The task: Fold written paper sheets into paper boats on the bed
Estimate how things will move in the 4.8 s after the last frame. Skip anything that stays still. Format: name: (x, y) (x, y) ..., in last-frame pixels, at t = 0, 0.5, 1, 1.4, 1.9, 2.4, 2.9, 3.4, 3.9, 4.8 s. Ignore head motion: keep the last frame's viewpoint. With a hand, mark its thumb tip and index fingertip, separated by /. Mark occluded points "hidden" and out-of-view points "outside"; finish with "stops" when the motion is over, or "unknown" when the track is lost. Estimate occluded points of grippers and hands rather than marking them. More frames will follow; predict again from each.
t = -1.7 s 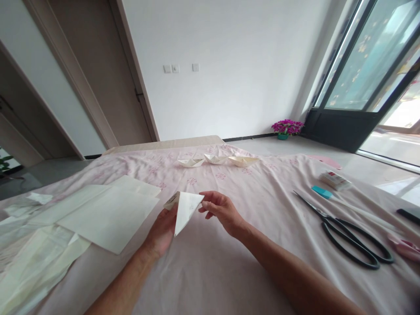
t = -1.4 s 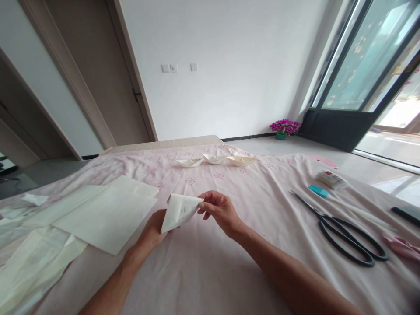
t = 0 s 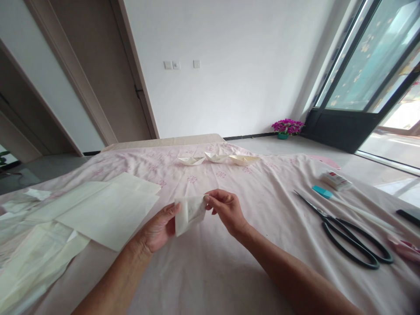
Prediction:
folded cream paper with writing: (190, 214) (198, 192) (190, 210) (190, 211) (198, 213) (201, 225) (203, 219) (205, 220) (206, 222) (202, 216)
left hand: (180, 202)/(191, 203) (186, 199)/(190, 193) (187, 200)/(192, 199) (191, 206)/(196, 204) (192, 202)/(203, 207) (199, 211)/(198, 217) (194, 216)/(199, 206) (207, 234)/(207, 214) (207, 239)/(209, 216) (194, 236)/(199, 239)
right hand: (206, 197)/(205, 200) (210, 198)/(213, 202) (209, 202)/(205, 191) (200, 221)/(196, 214) (208, 203)/(212, 208) (201, 205)/(202, 206) (206, 203)/(208, 206) (207, 206)/(210, 193) (202, 200)/(207, 189) (205, 201)/(200, 198)

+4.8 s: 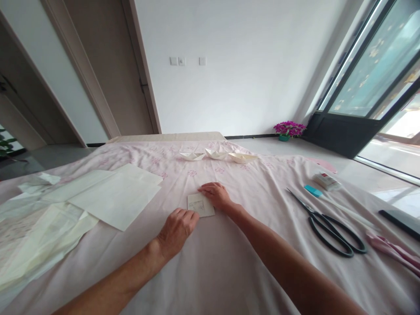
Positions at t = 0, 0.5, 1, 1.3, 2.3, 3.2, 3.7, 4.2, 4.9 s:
folded cream paper with writing: (200, 205) (197, 188) (199, 195) stops
left hand: (192, 221)/(196, 223) (186, 192)/(184, 193) (203, 198)/(198, 185) (206, 201)/(201, 183) (193, 200)/(199, 191) (185, 191)/(188, 193) stops
right hand: (203, 192)/(199, 189) (209, 178)/(204, 182) (206, 187)/(203, 183) (212, 188)/(204, 184) (211, 193)/(203, 188) (210, 189)/(210, 191) (208, 190)/(207, 192) (208, 189)/(211, 190) (208, 186)/(212, 190)

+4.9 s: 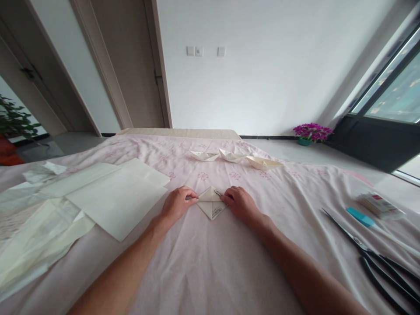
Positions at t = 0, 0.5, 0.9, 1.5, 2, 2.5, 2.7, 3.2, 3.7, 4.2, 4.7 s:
left hand: (196, 200)/(198, 199) (197, 197)/(195, 199) (197, 196)/(195, 198) (197, 195)/(195, 196) (202, 199)/(200, 198) (202, 200)/(201, 200) (201, 198)/(200, 200) (201, 198)/(198, 199) (201, 197)/(196, 197) (200, 197)/(196, 197) (208, 203)/(219, 201)

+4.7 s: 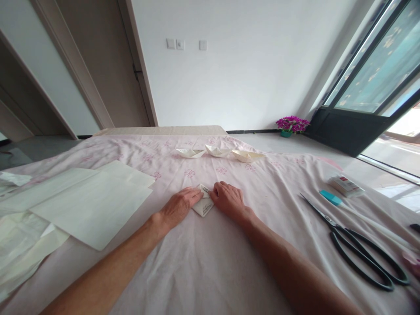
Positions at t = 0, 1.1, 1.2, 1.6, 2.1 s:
left hand: (195, 199)/(206, 196) (181, 207)/(201, 199) (184, 206)/(201, 199) (172, 211)/(189, 199) (176, 211)/(190, 199)
right hand: (212, 191)/(216, 194) (227, 189)/(220, 182) (222, 194)/(209, 187) (212, 204)/(200, 202) (210, 205)/(199, 202)

